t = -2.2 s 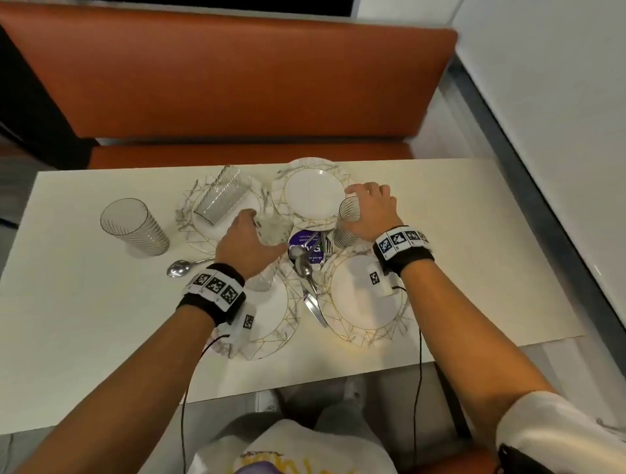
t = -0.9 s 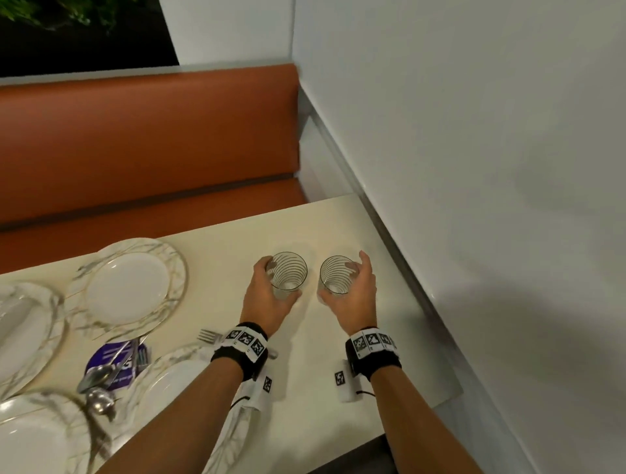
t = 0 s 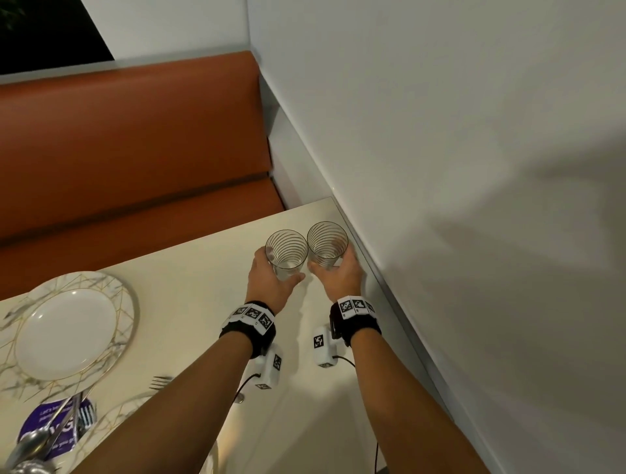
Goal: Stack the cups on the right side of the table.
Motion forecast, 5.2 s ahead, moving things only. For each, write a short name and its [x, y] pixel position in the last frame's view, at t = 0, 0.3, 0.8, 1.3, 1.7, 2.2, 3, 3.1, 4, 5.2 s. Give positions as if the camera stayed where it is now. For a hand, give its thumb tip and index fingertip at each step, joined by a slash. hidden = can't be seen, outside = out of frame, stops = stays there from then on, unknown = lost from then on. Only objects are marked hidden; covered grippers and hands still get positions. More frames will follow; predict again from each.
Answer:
ribbed clear cup: outside outside outside outside outside outside [135, 358] [192, 348] [296, 289] [307, 284]
ribbed clear cup: outside outside outside outside outside outside [258, 350] [293, 343] [337, 277] [340, 273]
left hand: [303, 275]/[271, 251] [267, 310]/[248, 286] [67, 446]/[78, 433] outside outside outside [132, 399]/[103, 352] [192, 386]/[166, 342] [309, 316]/[283, 290] [158, 410]/[163, 401]
right hand: [306, 266]/[335, 242] [312, 302]/[335, 278] [157, 403]/[143, 393] outside outside outside [216, 390]/[252, 359] [256, 379]/[291, 348] [320, 305]/[342, 278] [248, 396]/[240, 383]

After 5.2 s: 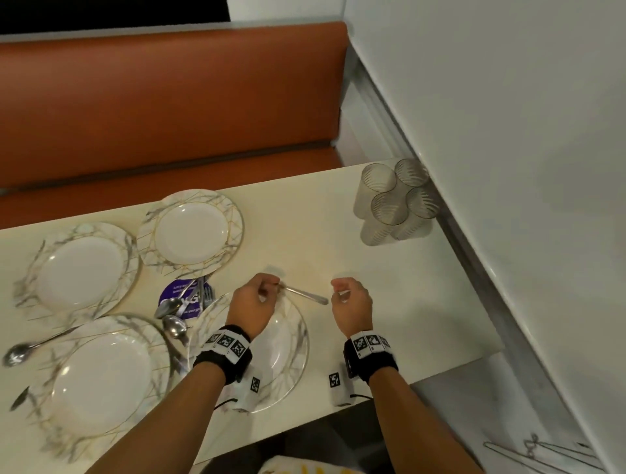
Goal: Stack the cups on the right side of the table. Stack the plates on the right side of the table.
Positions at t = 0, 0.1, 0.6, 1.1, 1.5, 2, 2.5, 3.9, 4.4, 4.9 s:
white marble-rimmed plate: [259, 350] [259, 350] [243, 348] [243, 312] [163, 287] [95, 309] [130, 285] hidden hidden hidden
white marble-rimmed plate: [191, 233] [191, 233] [191, 233] [191, 233] [191, 233] [199, 234] [242, 204] [10, 336] outside [43, 321]
white marble-rimmed plate: [80, 272] [80, 272] [80, 272] [80, 272] [80, 272] [80, 272] [80, 272] [87, 269] [106, 261] [133, 248]
left hand: [273, 289]/[277, 283] [251, 302]/[257, 297] [178, 336]/[184, 330] [182, 312]/[179, 312] [125, 292]/[126, 297] [54, 316]/[42, 327] [93, 282]/[86, 286] outside outside outside
right hand: [337, 296]/[332, 284] [318, 305]/[314, 295] [289, 345]/[306, 325] [292, 286]/[286, 279] [217, 258]/[219, 266] [232, 228]/[257, 212] [272, 168]/[270, 171] [112, 259]/[122, 245] [125, 240]/[134, 232] [149, 203]/[152, 200]

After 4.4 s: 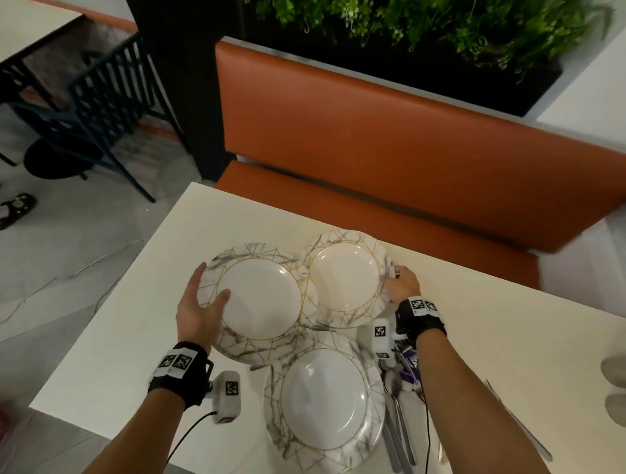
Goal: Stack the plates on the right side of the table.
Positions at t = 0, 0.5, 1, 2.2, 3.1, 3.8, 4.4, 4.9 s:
white marble-rimmed plate: [258, 300] [301, 310] hidden hidden hidden hidden hidden hidden
white marble-rimmed plate: [344, 278] [407, 298] [367, 352] [246, 399] [313, 373] hidden hidden hidden
white marble-rimmed plate: [324, 400] [324, 400] [324, 400] [333, 404] [452, 435] [369, 420] [381, 437] [460, 464]
left hand: [226, 291]/[201, 263] [277, 298]/[263, 268] [308, 315]/[321, 304] [214, 428]/[175, 407] [297, 372]/[282, 337] [336, 392]/[317, 348] [354, 406]/[340, 352] [423, 400]/[405, 376]
right hand: [383, 277]/[387, 272] [467, 280]/[460, 274] [437, 356]/[437, 341] [366, 394]/[376, 365] [511, 389]/[498, 379] [434, 420]/[435, 395] [409, 405]/[418, 374] [499, 464]/[514, 442]

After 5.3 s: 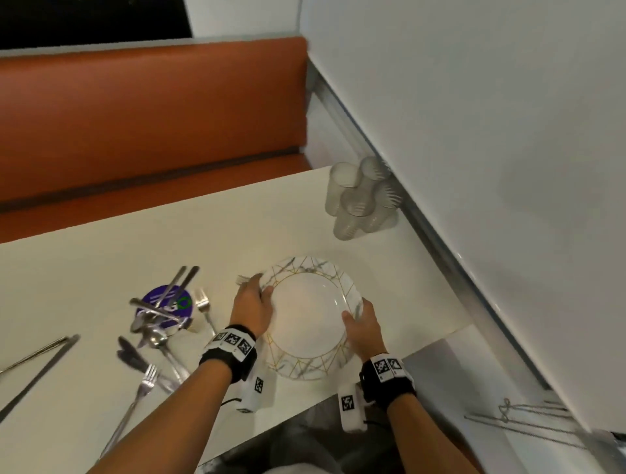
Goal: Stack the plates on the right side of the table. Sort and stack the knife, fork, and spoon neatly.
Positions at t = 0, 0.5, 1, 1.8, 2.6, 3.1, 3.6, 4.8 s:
white marble-rimmed plate: [306, 316] [366, 295] [370, 288] stops
silver table knife: [145, 369] [145, 369] [145, 369] [145, 369] [144, 362] [143, 358] [130, 337] [140, 359]
silver table knife: [145, 364] [145, 364] [145, 364] [145, 364] [145, 364] [145, 364] [145, 364] [74, 395]
left hand: [268, 288]/[258, 277] [336, 272]/[324, 265] [332, 262]/[321, 257] [157, 353]/[162, 351] [127, 356]/[115, 360] [97, 366]/[98, 369] [89, 350]/[107, 356] [50, 384]/[77, 381]
right hand: [345, 312]/[356, 298] [404, 294]/[410, 285] [403, 288]/[420, 276] [218, 349]/[210, 336] [183, 367]/[184, 358] [164, 364]/[167, 359] [157, 357]/[155, 355] [165, 382]/[172, 368]

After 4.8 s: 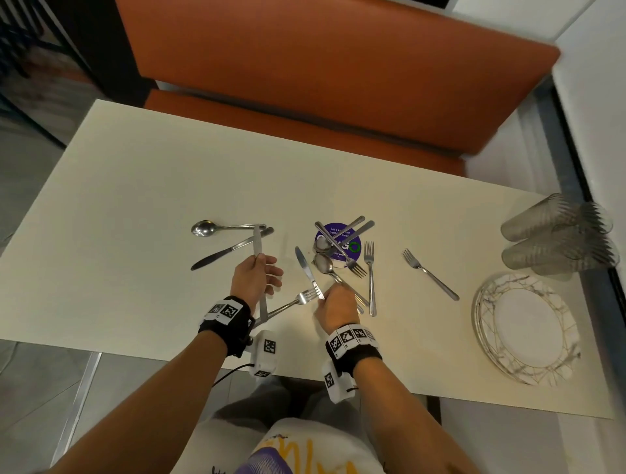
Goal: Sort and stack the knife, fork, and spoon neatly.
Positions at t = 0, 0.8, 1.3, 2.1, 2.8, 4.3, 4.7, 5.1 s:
silver table knife: [309, 273] [298, 270] [302, 283] [176, 275] [220, 261] [279, 266] [280, 257] [290, 249]
silver table knife: [260, 273] [298, 275] [302, 283] hidden hidden hidden hidden hidden
silver table knife: [231, 248] [231, 248] [231, 248] [231, 254] [260, 244] [280, 262] hidden hidden
left hand: [260, 257]/[274, 265] [302, 261]/[311, 264] [307, 264]/[317, 275] [178, 271]/[191, 279] [218, 253]/[235, 260] [281, 257]/[296, 260] [280, 253]/[288, 258] [287, 245]/[297, 250]
right hand: [320, 302]/[327, 295] [310, 295]/[306, 293] [307, 244]/[307, 254] [242, 253]/[236, 253] [263, 242]/[262, 242] [294, 233]/[288, 219] [316, 218]/[307, 208] [361, 240]/[351, 237]

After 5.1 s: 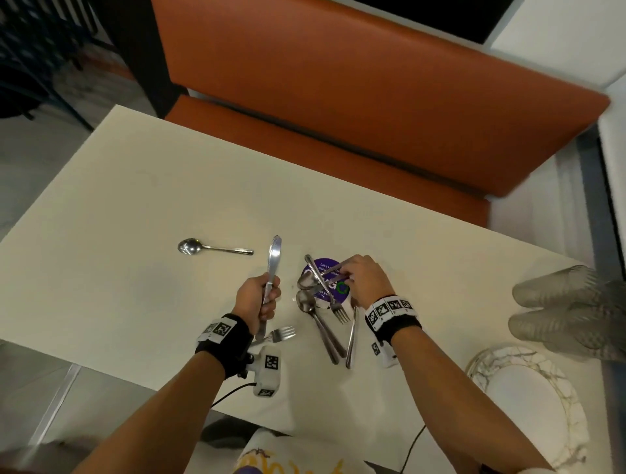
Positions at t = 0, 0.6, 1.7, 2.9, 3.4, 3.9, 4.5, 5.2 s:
silver table knife: [269, 283] [283, 291] [307, 302] [301, 317] [310, 287] [269, 268] [291, 266] [324, 275]
silver table knife: [331, 280] [338, 284] [313, 316] [299, 322] hidden hidden hidden hidden
silver spoon: [325, 273] [325, 273] [325, 273] [325, 273] [325, 273] [314, 273] [356, 308] hidden
silver fork: [327, 289] [327, 289] [327, 289] [327, 289] [327, 289] [324, 280] [365, 308] hidden
left hand: [268, 278]/[276, 285] [279, 283]/[291, 290] [316, 295]/[324, 297] [304, 313]/[312, 326] [306, 294]/[308, 305] [261, 274]/[268, 286] [288, 271]/[289, 275] [317, 276]/[318, 280]
right hand: [350, 281]/[341, 276] [356, 276]/[358, 279] [316, 316]/[311, 311] [336, 283]/[326, 269] [339, 266]/[330, 261] [324, 284]/[324, 266] [375, 313]/[372, 311] [345, 278]/[340, 259]

